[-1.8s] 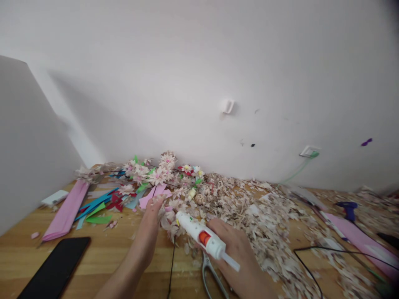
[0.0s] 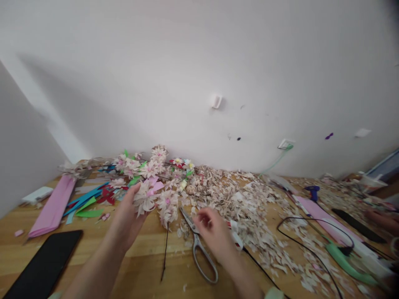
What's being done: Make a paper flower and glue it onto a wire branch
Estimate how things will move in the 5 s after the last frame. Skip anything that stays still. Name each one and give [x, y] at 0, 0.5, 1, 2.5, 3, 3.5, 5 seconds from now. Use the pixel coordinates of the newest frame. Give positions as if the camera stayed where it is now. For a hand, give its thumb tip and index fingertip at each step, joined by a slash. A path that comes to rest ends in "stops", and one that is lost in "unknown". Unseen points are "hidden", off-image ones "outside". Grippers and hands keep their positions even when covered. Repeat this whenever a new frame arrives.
wire branch with pale pink flowers: [168, 207] [175, 197] [185, 187] [193, 179] [192, 178] [184, 181] [174, 181]
single pale pink paper flower: [145, 198] [138, 196] [143, 196] [174, 220] hidden hidden [177, 217]
left hand: [143, 185]/[147, 184] [136, 183]/[142, 179] [142, 185]/[147, 182] [171, 200]/[175, 199] [172, 203]/[173, 202] [172, 205]/[173, 200] [173, 201]/[176, 200]
right hand: [197, 217]/[198, 218] [172, 229]/[177, 234] [183, 220]/[179, 226] [194, 215]/[194, 217] [195, 214]/[194, 218] [188, 219]/[189, 224] [182, 224]/[180, 222]

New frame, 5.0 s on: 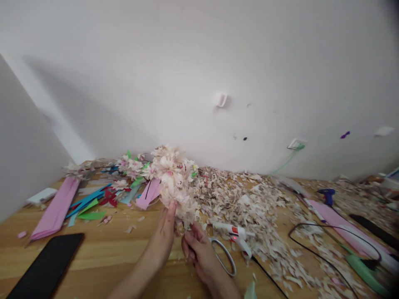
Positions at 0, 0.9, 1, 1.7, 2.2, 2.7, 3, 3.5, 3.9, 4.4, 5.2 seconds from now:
wire branch with pale pink flowers: [175, 184] [191, 187] [191, 186] [191, 185] [193, 184] [198, 192] [201, 194] stops
single pale pink paper flower: [179, 223] [189, 220] [189, 220] [187, 217] [189, 216] [194, 220] stops
left hand: [175, 205]/[178, 204] [182, 210]/[190, 210] [184, 213]/[190, 209] [186, 216]/[189, 215] [188, 216]/[185, 209] [196, 222]/[182, 208] [197, 224]/[182, 208] [198, 225]/[183, 207] [197, 224]/[182, 206] [196, 224]/[182, 206] [191, 221]/[181, 206]
right hand: [185, 231]/[183, 228] [199, 220]/[195, 215] [200, 219]/[194, 215] [194, 223]/[191, 213] [194, 225]/[192, 213] [202, 228]/[194, 227] [205, 228]/[200, 243] [207, 227]/[203, 249] stops

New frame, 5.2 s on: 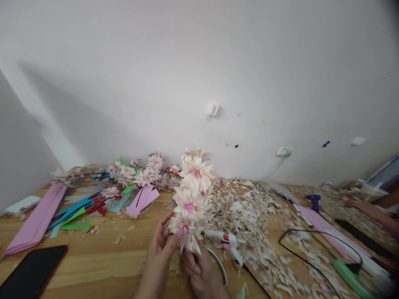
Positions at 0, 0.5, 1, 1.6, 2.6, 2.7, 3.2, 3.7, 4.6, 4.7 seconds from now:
wire branch with pale pink flowers: [192, 202] [192, 201] [192, 201] [192, 201] [178, 177] [173, 178] [168, 180] stops
single pale pink paper flower: [186, 230] [186, 229] [186, 230] [185, 229] [169, 204] [166, 203] [160, 206] stops
left hand: [181, 228]/[172, 213] [182, 230]/[173, 212] [175, 233]/[171, 213] [177, 236]/[172, 213] [169, 218]/[168, 228] [168, 217]/[167, 224] [168, 217]/[170, 215] [171, 220]/[169, 214] [165, 220]/[170, 211] [165, 221]/[170, 212]
right hand: [196, 235]/[192, 259] [198, 235]/[192, 258] [196, 235]/[191, 257] [193, 234]/[189, 250] [172, 210]/[173, 212] [170, 210]/[171, 213] [165, 213]/[169, 214] [162, 218]/[167, 215] [163, 219]/[167, 224] [163, 220]/[169, 226]

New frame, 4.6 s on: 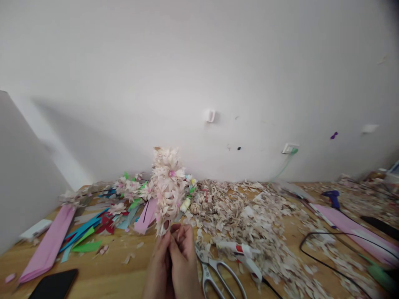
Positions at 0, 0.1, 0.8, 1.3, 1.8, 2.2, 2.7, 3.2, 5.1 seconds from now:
white hot glue gun: [238, 250] [238, 250] [238, 250] [238, 250] [238, 250] [238, 250] [238, 250] [238, 250] [204, 255]
wire branch with pale pink flowers: [169, 193] [170, 193] [171, 194] [171, 194] [172, 192] [173, 190] [146, 202] [136, 218] [132, 217]
single pale pink paper flower: [163, 221] [163, 221] [164, 221] [165, 222] [167, 219] [169, 216] [148, 230] [140, 247] [132, 250]
left hand: [172, 235]/[177, 225] [172, 236]/[177, 226] [173, 233]/[178, 224] [174, 233]/[178, 224] [175, 235]/[177, 228] [174, 231]/[175, 226] [124, 204]/[138, 202] [123, 208]/[137, 197] [128, 209]/[126, 200]
right hand: [169, 235]/[175, 239] [169, 235]/[177, 241] [170, 234]/[177, 240] [170, 234]/[177, 238] [172, 232]/[181, 243] [175, 226]/[183, 238] [163, 235]/[174, 239] [151, 253]/[163, 249] [196, 271]/[195, 249]

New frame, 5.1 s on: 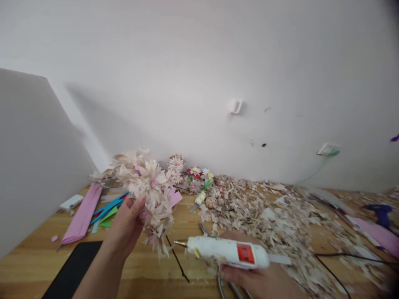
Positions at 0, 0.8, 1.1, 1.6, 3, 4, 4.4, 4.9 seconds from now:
white hot glue gun: [228, 252] [220, 256] [219, 253] [217, 248] [218, 251] [221, 253] [221, 251] [222, 256]
wire branch with pale pink flowers: [155, 203] [166, 213] [167, 212] stops
single pale pink paper flower: [156, 236] [164, 247] [166, 247] [167, 247] [167, 249] stops
left hand: [152, 196]/[149, 186] [155, 196]/[167, 191] [158, 196]/[171, 197] [158, 197]/[170, 197] [159, 198]/[172, 199] stops
right hand: [220, 268]/[216, 245] [216, 269]/[210, 257] [217, 269]/[212, 257] [215, 264]/[212, 255] [215, 265]/[213, 257] [216, 266]/[217, 260] [216, 267]/[212, 252] [217, 272]/[213, 259]

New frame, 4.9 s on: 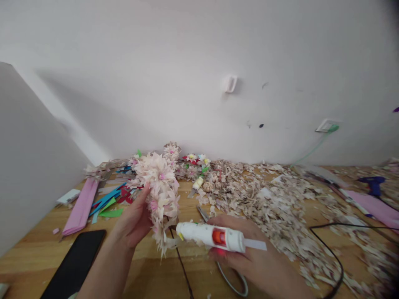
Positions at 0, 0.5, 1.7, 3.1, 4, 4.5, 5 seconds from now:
white hot glue gun: [211, 237] [213, 237] [238, 217] [287, 248] stops
wire branch with pale pink flowers: [162, 201] [161, 200] [152, 197] [148, 196] [175, 176] stops
single pale pink paper flower: [162, 235] [161, 235] [152, 227] [148, 228] [172, 206] [174, 205] [176, 205]
left hand: [154, 186]/[167, 184] [153, 186]/[165, 184] [140, 184]/[157, 181] [132, 184]/[146, 170] [154, 183]/[173, 182] [167, 190]/[178, 188] [164, 187]/[178, 179]
right hand: [207, 252]/[204, 239] [208, 251]/[205, 236] [231, 228]/[226, 224] unknown

